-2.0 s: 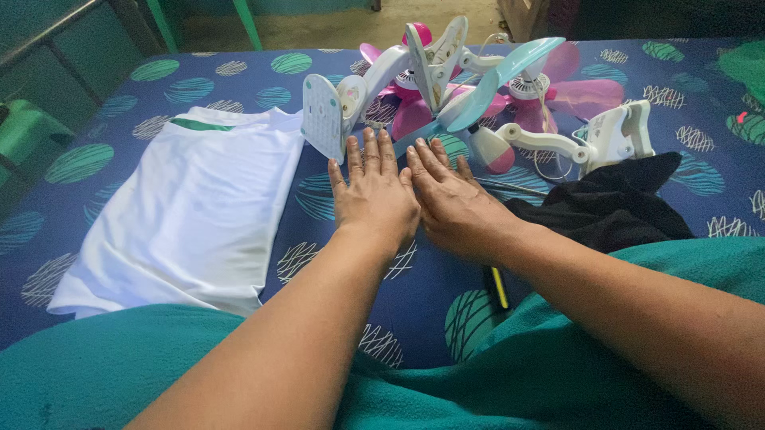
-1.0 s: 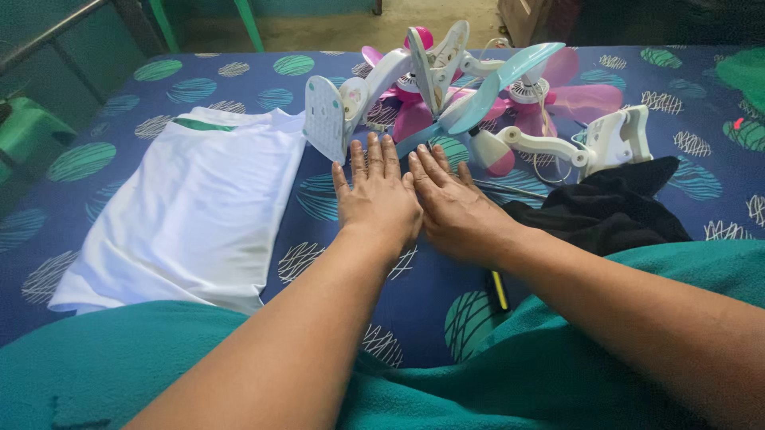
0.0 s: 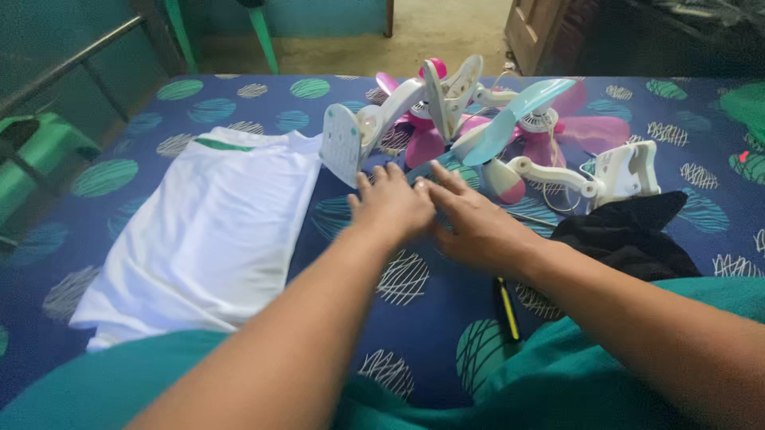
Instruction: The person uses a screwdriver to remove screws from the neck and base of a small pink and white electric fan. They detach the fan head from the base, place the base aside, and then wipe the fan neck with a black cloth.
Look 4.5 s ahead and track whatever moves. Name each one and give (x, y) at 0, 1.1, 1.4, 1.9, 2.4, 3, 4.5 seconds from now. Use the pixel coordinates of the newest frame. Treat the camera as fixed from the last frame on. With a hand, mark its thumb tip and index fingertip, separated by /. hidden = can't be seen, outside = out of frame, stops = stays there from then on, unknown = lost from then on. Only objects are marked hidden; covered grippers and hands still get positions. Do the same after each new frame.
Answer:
pink and white clip fan: (404, 98) (425, 91) (424, 82) (394, 97) (391, 88) (394, 71) (409, 104)
light blue and white clip fan: (482, 123) (549, 115) (571, 112) (567, 118) (618, 111) (679, 127) (701, 132)
pink and white clip fan: (552, 167) (632, 161) (650, 156) (687, 159) outside stops
black and yellow screwdriver: (503, 293) (503, 293) (503, 293) (503, 293) (503, 293) (503, 293) (652, 181)
left hand: (421, 183)/(386, 163) (401, 147)/(347, 112) (393, 138)/(331, 101) (356, 166)/(285, 134) (348, 157)/(272, 130) (338, 152)/(277, 140) (329, 136)/(327, 145)
right hand: (435, 230)/(423, 184) (519, 196)/(509, 160) (546, 185)/(539, 166) (480, 149)/(470, 128) (561, 145)/(550, 130) (612, 156)/(603, 139) (620, 148)/(622, 167)

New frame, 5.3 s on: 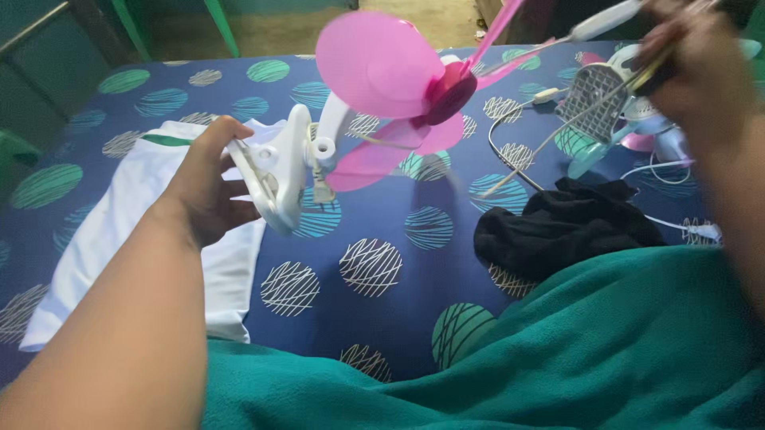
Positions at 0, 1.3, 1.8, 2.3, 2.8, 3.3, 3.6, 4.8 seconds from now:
pink and white clip fan: (371, 113) (445, 75) (467, 82) (436, 86) (379, 99) (397, 103) (399, 112) (428, 106)
black and yellow screwdriver: (663, 57) (469, 178) (350, 80) (559, 120) (569, 86) (624, 90) (593, 136) (575, 184)
left hand: (247, 130)/(271, 152) (323, 138)/(365, 163) (344, 157)/(359, 173) (316, 146)/(354, 172) (277, 150)/(270, 150) (284, 177)/(265, 146) (291, 161)/(294, 172) (340, 195)/(295, 140)
right hand: (674, 15)/(660, 27) (420, 177)/(428, 174) (346, 105)/(355, 80) (515, 111)/(493, 126) (555, 26)/(540, 52) (566, 87)/(573, 93) (554, 80)/(557, 85) (559, 147)/(562, 143)

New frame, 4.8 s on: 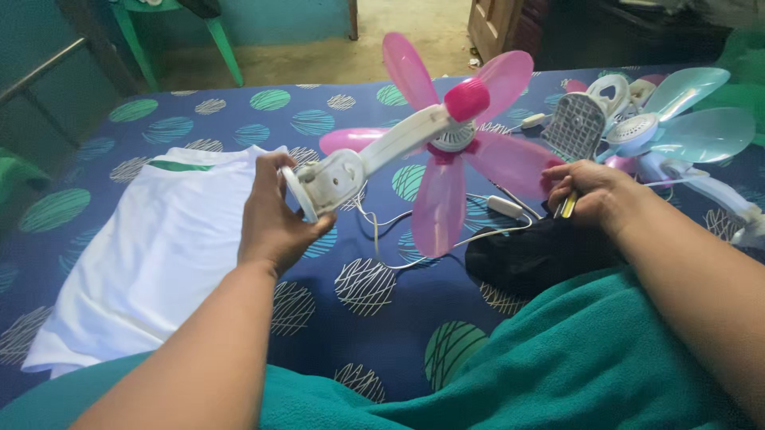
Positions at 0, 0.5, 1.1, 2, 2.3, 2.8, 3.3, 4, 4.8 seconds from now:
pink and white clip fan: (418, 131) (397, 163) (408, 165) (388, 164) (383, 156) (373, 113) (362, 176) (369, 199) (356, 199)
black and yellow screwdriver: (559, 205) (545, 205) (506, 196) (486, 190) (496, 183) (539, 146) (495, 144) (483, 202) (468, 191)
left hand: (333, 217)/(290, 165) (305, 241)/(268, 183) (316, 225)/(284, 167) (406, 212)/(382, 174) (403, 214)/(389, 177) (398, 124)/(386, 119) (336, 142)/(350, 151) (352, 165)/(367, 178) (336, 143)/(354, 171)
right hand: (547, 169)/(549, 165) (520, 208)/(515, 208) (472, 123)/(451, 156) (465, 166)/(453, 179) (462, 167)/(464, 185) (544, 162)/(522, 138) (513, 186)/(491, 142) (506, 225)/(496, 202) (494, 214)/(482, 184)

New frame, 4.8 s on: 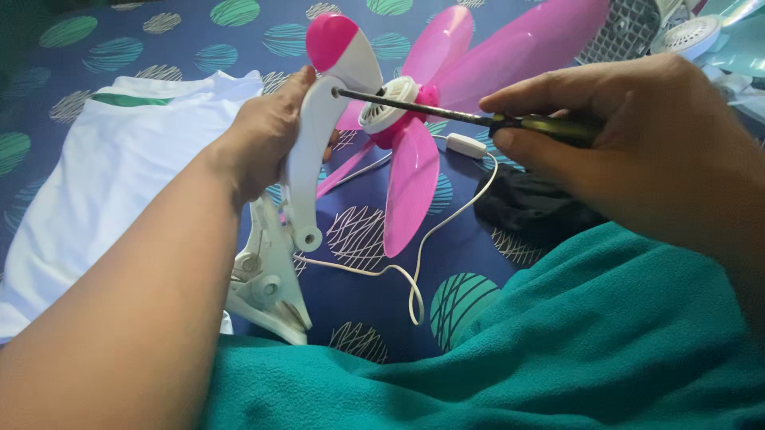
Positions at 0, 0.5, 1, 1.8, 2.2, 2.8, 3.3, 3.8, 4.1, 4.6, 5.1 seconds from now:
pink and white clip fan: (341, 137) (344, 140) (363, 148) (364, 159) (363, 157) (362, 160) (360, 156) (357, 154) stops
black and yellow screwdriver: (478, 119) (473, 126) (488, 152) (484, 167) (476, 166) (486, 155) (480, 172) (481, 168) (477, 173) (489, 140) (468, 178)
left hand: (309, 65)/(336, 103) (318, 71)/(343, 115) (333, 89)/(356, 137) (343, 99)/(365, 145) (338, 98)/(359, 145) (337, 98)/(358, 144) (336, 97)/(354, 141) (334, 94)/(352, 140) (333, 85)/(356, 131) stops
right hand: (512, 149)/(497, 110) (497, 156)/(485, 116) (507, 180)/(496, 143) (511, 167)/(484, 180) (496, 192)/(483, 162) (494, 184)/(485, 134) (504, 155)/(483, 179) (487, 184)/(488, 140) (485, 173)/(479, 188) (502, 164)/(490, 124) (496, 172)/(475, 186)

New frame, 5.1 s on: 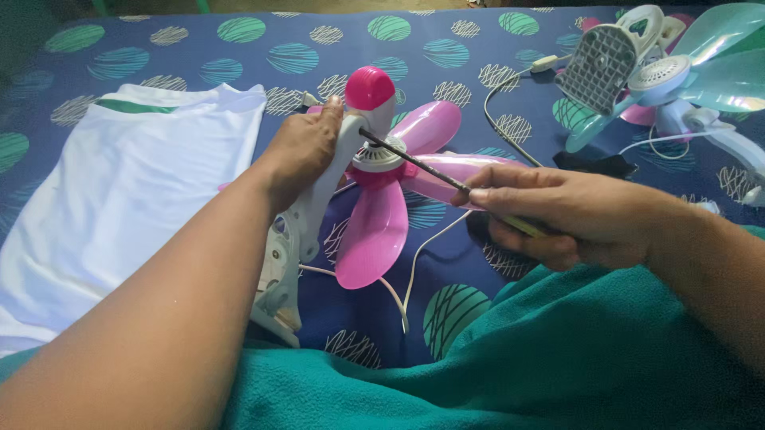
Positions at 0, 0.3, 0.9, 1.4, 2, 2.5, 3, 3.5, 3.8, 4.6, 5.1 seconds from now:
left hand: (335, 100)/(352, 142) (325, 94)/(342, 136) (310, 96)/(331, 137) (316, 98)/(337, 137) (323, 102)/(344, 137) (328, 103)/(349, 143) (333, 104)/(353, 142) (334, 107)/(352, 143) (335, 106)/(351, 139) (331, 109)/(348, 139) (322, 104)/(347, 136)
right hand: (492, 186)/(472, 199) (489, 192)/(465, 175) (477, 198)/(459, 188) (483, 218)/(475, 183) (479, 223)/(473, 188) (478, 201)/(476, 182) (476, 206)/(472, 214) (475, 224)/(478, 191) (480, 210)/(465, 197) (460, 221)/(457, 187) (467, 196)/(454, 175)

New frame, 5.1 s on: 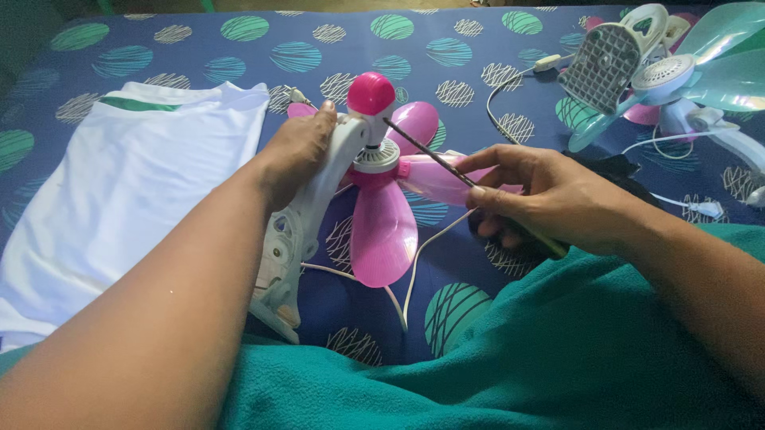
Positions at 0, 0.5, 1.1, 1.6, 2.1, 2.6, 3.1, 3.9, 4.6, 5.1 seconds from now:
pink and white clip fan: (354, 165) (350, 162) (351, 161) (352, 161) (352, 162) (353, 161) (351, 161) (351, 158) (350, 155) (341, 152)
black and yellow screwdriver: (476, 188) (461, 184) (464, 186) (465, 185) (466, 187) (468, 185) (461, 181) (470, 180) (468, 160) (472, 149)
left hand: (328, 104)/(352, 136) (322, 100)/(344, 138) (326, 97)/(351, 131) (324, 97)/(351, 132) (324, 99)/(349, 141) (326, 97)/(347, 137) (324, 95)/(350, 135) (325, 93)/(349, 135) (316, 90)/(343, 130) (310, 87)/(335, 130)
right hand: (471, 197)/(458, 176) (453, 186)/(433, 168) (465, 181)/(437, 166) (466, 182)/(438, 167) (467, 181)/(439, 168) (468, 178)/(444, 171) (453, 199)/(445, 166) (470, 172)/(435, 196) (480, 186)/(460, 146) (485, 156)/(449, 128)

